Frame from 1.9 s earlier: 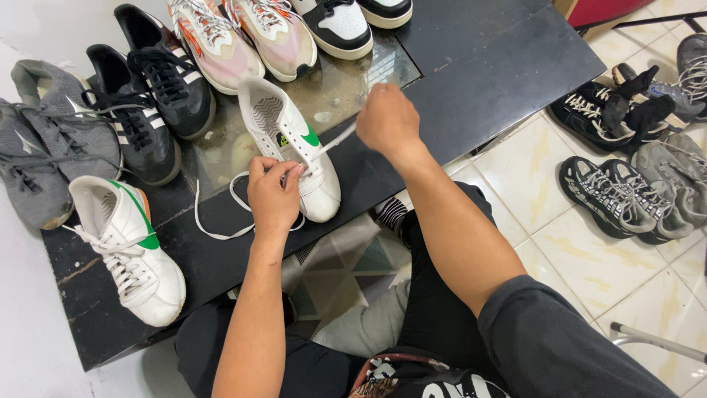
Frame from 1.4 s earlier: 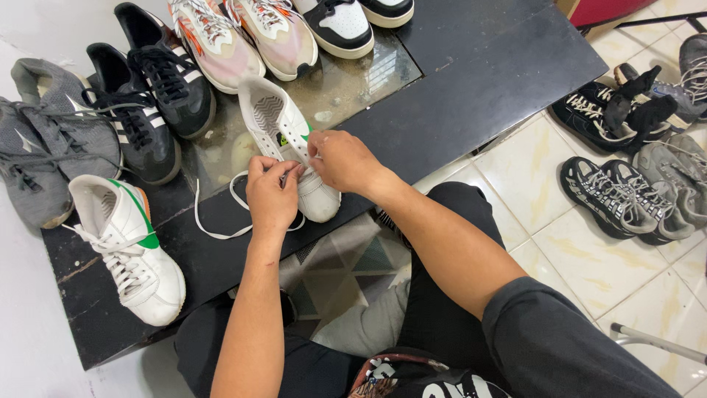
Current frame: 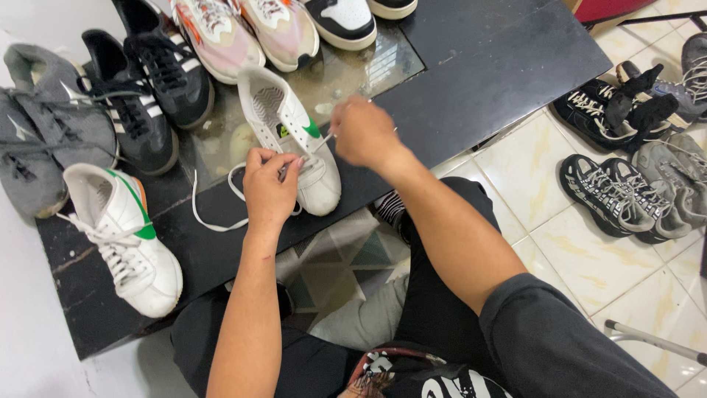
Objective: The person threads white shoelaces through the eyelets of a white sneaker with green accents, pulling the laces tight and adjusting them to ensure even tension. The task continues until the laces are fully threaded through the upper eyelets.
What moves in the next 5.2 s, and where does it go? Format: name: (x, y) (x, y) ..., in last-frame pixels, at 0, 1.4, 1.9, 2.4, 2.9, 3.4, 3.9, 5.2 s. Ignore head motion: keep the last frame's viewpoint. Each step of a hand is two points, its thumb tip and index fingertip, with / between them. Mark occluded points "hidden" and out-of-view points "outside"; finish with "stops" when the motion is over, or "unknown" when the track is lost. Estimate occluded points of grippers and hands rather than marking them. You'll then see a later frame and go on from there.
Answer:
white sneaker with green accents: (289, 140) (283, 152) stops
white shoelace: (307, 158) (301, 168) (294, 173) (297, 171) stops
left hand: (301, 161)/(296, 157) (291, 179)/(289, 172) (289, 179)/(286, 171) (289, 180)/(288, 172) (288, 180)/(287, 172) (290, 180)/(288, 171) (292, 182)/(290, 174) (295, 183)/(287, 166)
right hand: (338, 133)/(339, 130) (340, 138)/(344, 134) (303, 164)/(307, 155) (330, 145)/(334, 142) (310, 165)/(311, 156) (309, 165)/(312, 157) (344, 141)/(344, 140) (325, 153)/(328, 150)

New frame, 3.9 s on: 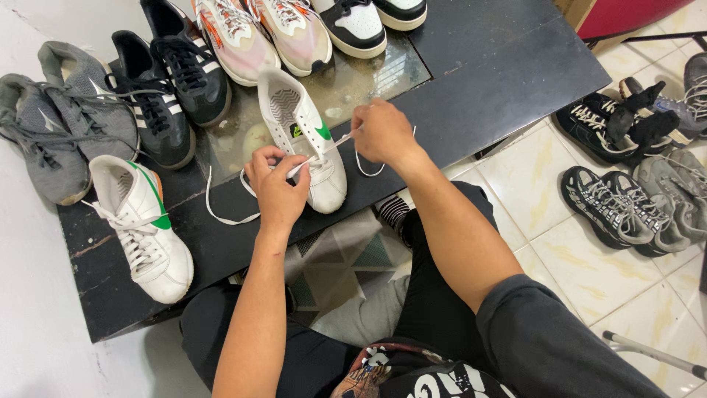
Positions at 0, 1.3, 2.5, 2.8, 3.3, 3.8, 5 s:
left hand: (308, 168)/(306, 160) (310, 169)/(304, 153) (215, 170)/(210, 158) (291, 166)/(281, 152) (303, 173)/(299, 162) (303, 170)/(298, 162) (330, 165)/(322, 157)
right hand: (358, 133)/(359, 132) (341, 142)/(343, 140) (348, 129)/(352, 123) (337, 137)/(359, 131) (313, 163)/(324, 131) (307, 136)/(316, 133) (330, 104)/(330, 107)

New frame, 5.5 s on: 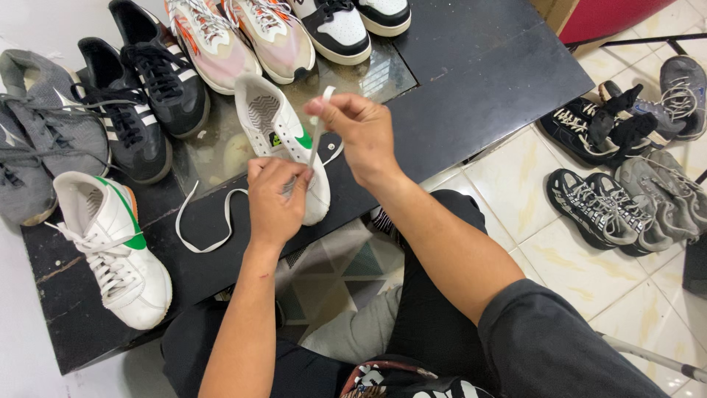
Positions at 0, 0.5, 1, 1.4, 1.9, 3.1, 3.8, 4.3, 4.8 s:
white sneaker with green accents: (282, 146) (279, 144) (279, 144) (279, 144) (279, 144) (280, 149) (296, 149) stops
white shoelace: (309, 166) (290, 166) (311, 167) (316, 173) (317, 175) (292, 176) (284, 177) stops
left hand: (313, 175)/(310, 173) (296, 164)/(293, 160) (326, 183)/(315, 167) (324, 185)/(319, 183) (339, 186)/(332, 169) (287, 168)/(270, 171) (279, 171)/(277, 175) stops
right hand: (317, 105)/(313, 105) (287, 145)/(284, 144) (304, 123)/(301, 128) (311, 118)/(307, 121) (312, 120)/(311, 122) (293, 158)/(293, 155) (289, 171)/(284, 168) (291, 175)/(287, 172) (290, 172)/(288, 173)

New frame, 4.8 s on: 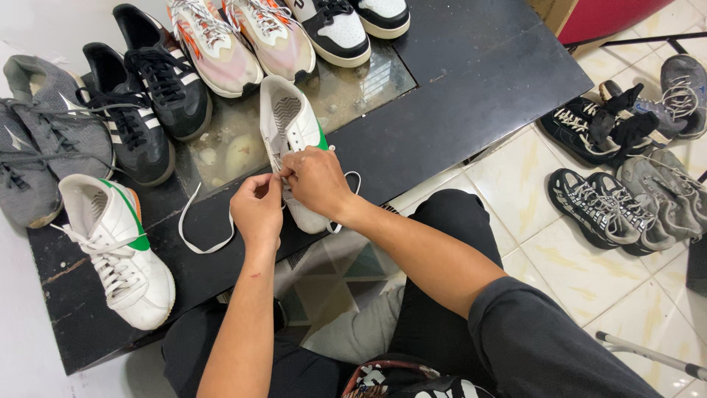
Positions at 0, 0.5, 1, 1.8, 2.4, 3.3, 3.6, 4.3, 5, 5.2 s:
left hand: (277, 175)/(276, 178) (274, 174)/(276, 176) (155, 177)/(161, 177) (281, 176)/(277, 162) (219, 169)/(213, 161) (197, 170)/(193, 172) (139, 178)/(134, 181) (285, 181)/(279, 180) (287, 180)/(281, 174) (288, 180)/(282, 175)
right hand: (289, 176)/(288, 176) (293, 176)/(287, 168) (298, 172)/(294, 167) (298, 155)/(305, 138) (302, 156)/(315, 139) (305, 150)/(324, 136) (305, 151)/(324, 135) (300, 155)/(323, 141) (302, 177)/(302, 169) (304, 173)/(304, 166)

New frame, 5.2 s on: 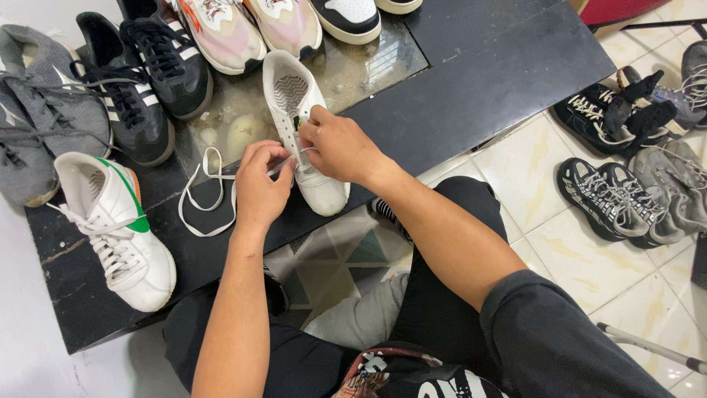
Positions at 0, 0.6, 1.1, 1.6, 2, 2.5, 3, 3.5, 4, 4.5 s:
white shoelace: (292, 159) (284, 161) (284, 159) (285, 161) (285, 160) (283, 159) (283, 154) (275, 151) (286, 160) (297, 167)
left hand: (292, 161)/(286, 155) (284, 159)/(278, 156) (285, 159)/(283, 152) (278, 150)/(277, 155) (276, 149)/(281, 166) (287, 158)/(284, 159) (271, 151)/(271, 150) (241, 151)/(236, 154) (289, 168)/(283, 166) (294, 170)/(298, 166)
right hand: (309, 153)/(309, 147) (299, 158)/(298, 148) (303, 156)/(306, 150) (298, 151)/(299, 146) (300, 152)/(304, 151) (303, 157)/(309, 146) (308, 157)/(313, 149) (321, 141)/(304, 145) (326, 142)/(309, 142) (307, 168)/(297, 154)

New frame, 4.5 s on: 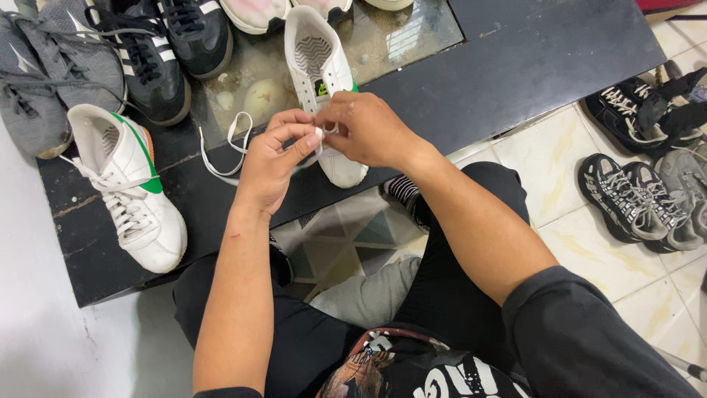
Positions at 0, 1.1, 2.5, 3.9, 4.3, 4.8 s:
white shoelace: (316, 137) (319, 123) (315, 126) (318, 122) (330, 121) (335, 123)
left hand: (313, 140)/(317, 137) (306, 135)/(304, 126) (311, 130)/(304, 130) (318, 117)/(316, 111) (330, 119)/(330, 114) (325, 121)/(335, 118)
right hand: (326, 140)/(318, 123) (338, 66)/(331, 66) (318, 92)/(312, 92) (352, 105)/(350, 75) (342, 109)/(356, 85) (350, 101)/(347, 89)

